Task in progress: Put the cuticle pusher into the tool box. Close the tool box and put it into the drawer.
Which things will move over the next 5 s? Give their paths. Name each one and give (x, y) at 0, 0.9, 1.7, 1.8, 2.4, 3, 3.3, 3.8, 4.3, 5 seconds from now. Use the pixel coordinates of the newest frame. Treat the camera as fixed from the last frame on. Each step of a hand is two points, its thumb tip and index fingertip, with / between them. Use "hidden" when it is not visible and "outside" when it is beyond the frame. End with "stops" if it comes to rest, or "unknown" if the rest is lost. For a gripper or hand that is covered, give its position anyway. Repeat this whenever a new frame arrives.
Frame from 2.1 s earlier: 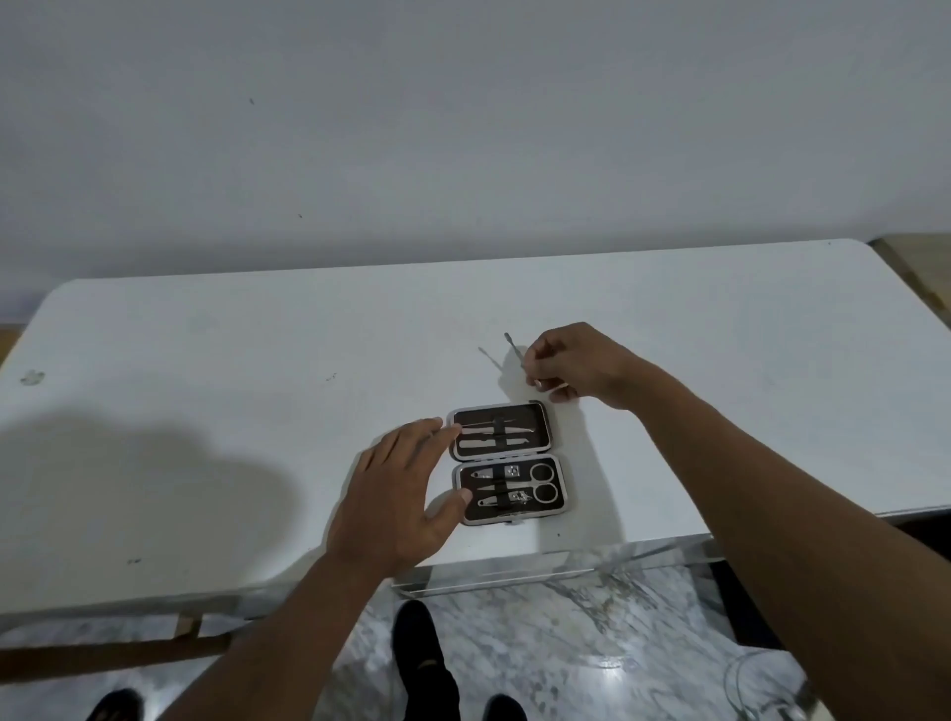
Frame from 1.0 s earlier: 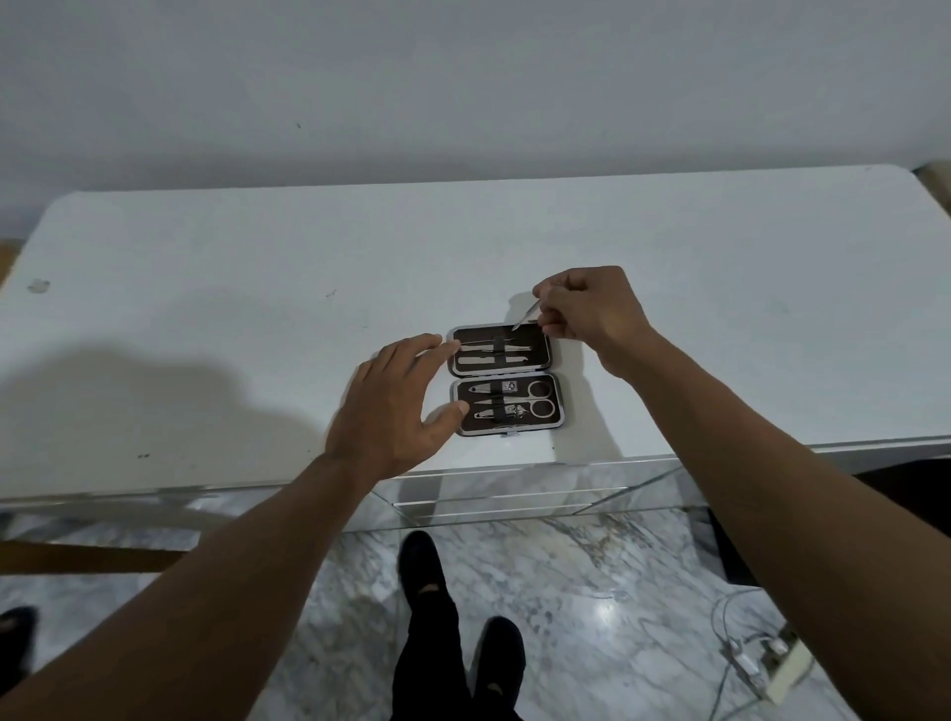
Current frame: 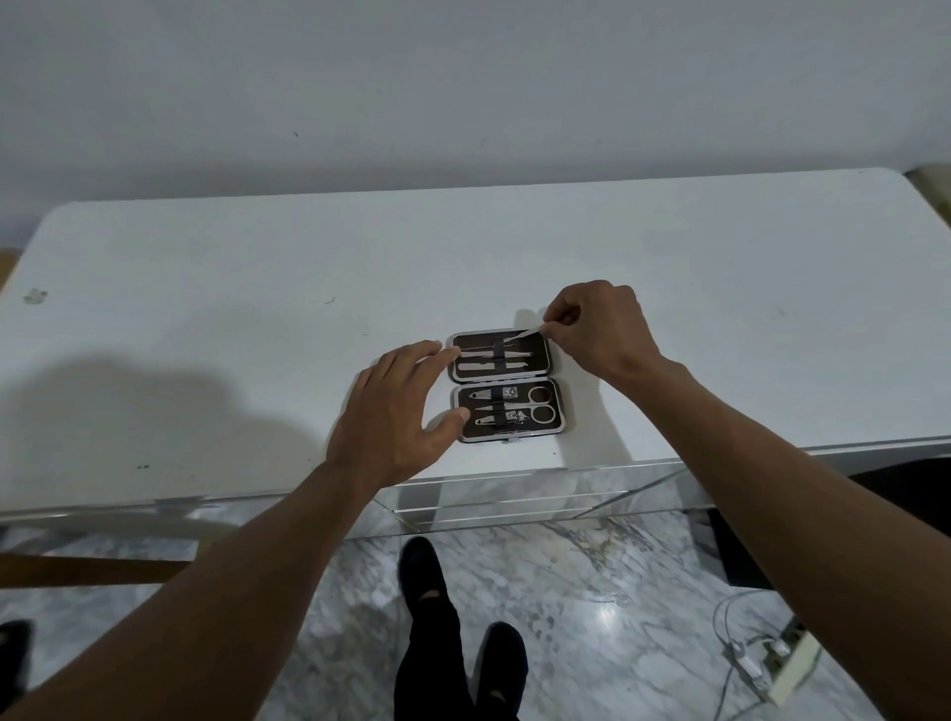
metal cuticle pusher: (525, 334) (490, 342) (491, 340) (490, 340) (490, 340) (490, 340) (490, 340) (490, 340) hidden hidden
checkered manicure tool box: (505, 385) (505, 385) (505, 385) (505, 385) (505, 384) (502, 384) (501, 381) (501, 384) (505, 410) (500, 410)
left hand: (460, 406)/(449, 350) (460, 407)/(449, 350) (459, 407)/(448, 350) (460, 406)/(450, 350) (464, 406)/(448, 346) (460, 406)/(442, 363) (459, 410)/(442, 370) (456, 409)/(448, 374) (456, 381)/(467, 396) (461, 422)/(444, 396)
right hand: (545, 324)/(548, 323) (529, 330)/(527, 340) (537, 326)/(528, 335) (542, 321)/(536, 328) (565, 402)/(558, 377) (566, 400)/(534, 362) (566, 403)/(534, 348) (555, 390)/(548, 358) (554, 367)/(555, 385) (541, 421)/(545, 391)

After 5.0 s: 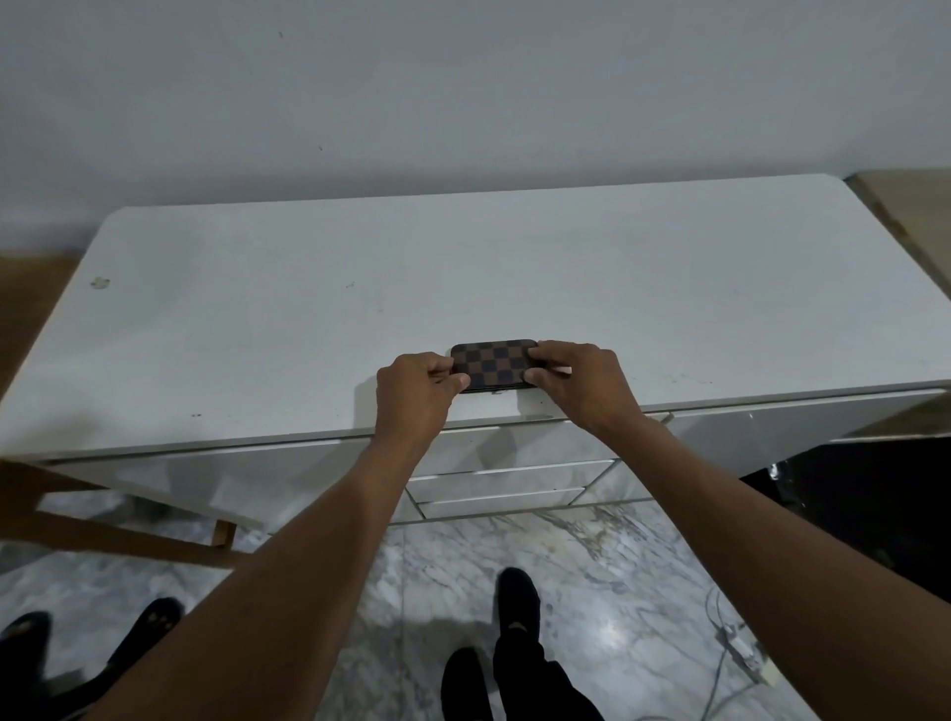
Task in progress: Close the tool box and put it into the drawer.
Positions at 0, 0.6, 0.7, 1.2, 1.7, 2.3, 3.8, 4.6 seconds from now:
white drawer: (511, 449) (511, 449) (511, 449) (511, 449) (511, 449) (534, 528) (547, 626) (547, 626)
left hand: (463, 375)/(448, 356) (463, 379)/(452, 362) (464, 379)/(452, 362) (475, 475)/(467, 438) (481, 498)/(447, 425) (495, 585)/(456, 522) (456, 543)/(435, 486) (419, 363)/(400, 331)
right hand: (528, 372)/(532, 350) (534, 374)/(530, 360) (534, 375)/(530, 352) (531, 464)/(529, 439) (506, 495)/(529, 417) (538, 566)/(545, 508) (535, 522)/(539, 489) (479, 394)/(485, 340)

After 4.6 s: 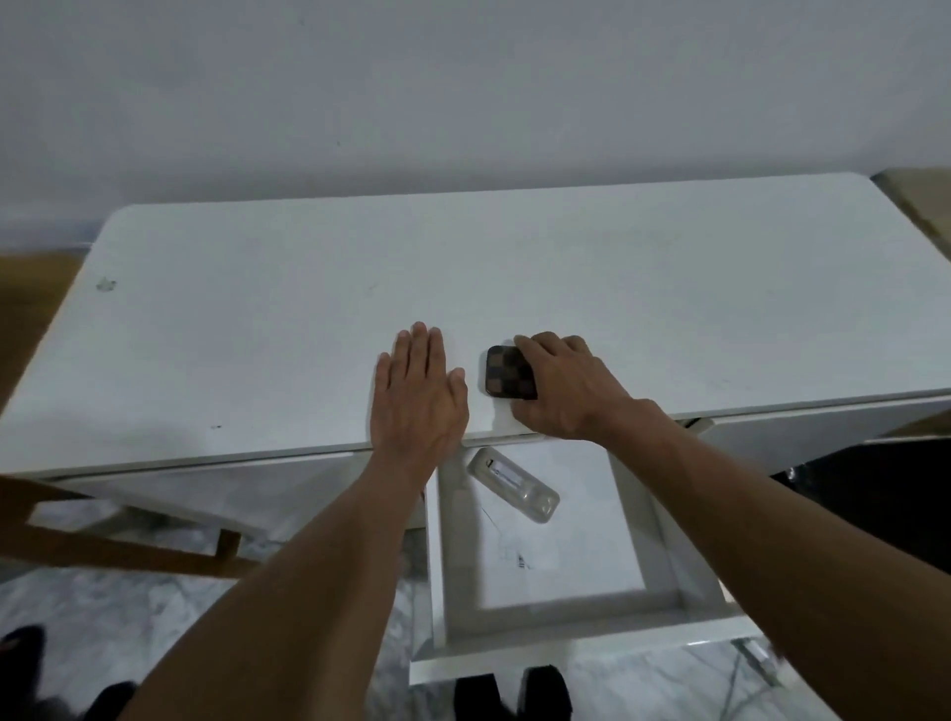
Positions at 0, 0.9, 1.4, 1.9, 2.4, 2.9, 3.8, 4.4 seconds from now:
checkered manicure tool box: (523, 373) (563, 531) (554, 543) (554, 540) (577, 577) (611, 633) (611, 633) hidden
white drawer: (587, 647) (587, 647) (587, 647) (587, 647) (587, 647) (595, 650) (561, 499) (550, 455)
left hand: (451, 370)/(429, 335) (451, 369)/(427, 331) (449, 370)/(425, 331) (451, 371)/(427, 333) (537, 516)/(526, 478) outside/(537, 657) (525, 571)/(508, 485) (515, 518)/(500, 434)
right hand: (517, 403)/(520, 345) (560, 561)/(561, 504) (562, 563)/(552, 505) (560, 558)/(552, 501) (582, 570)/(585, 530) outside/(648, 630) (626, 559)/(621, 472) (599, 509)/(606, 423)

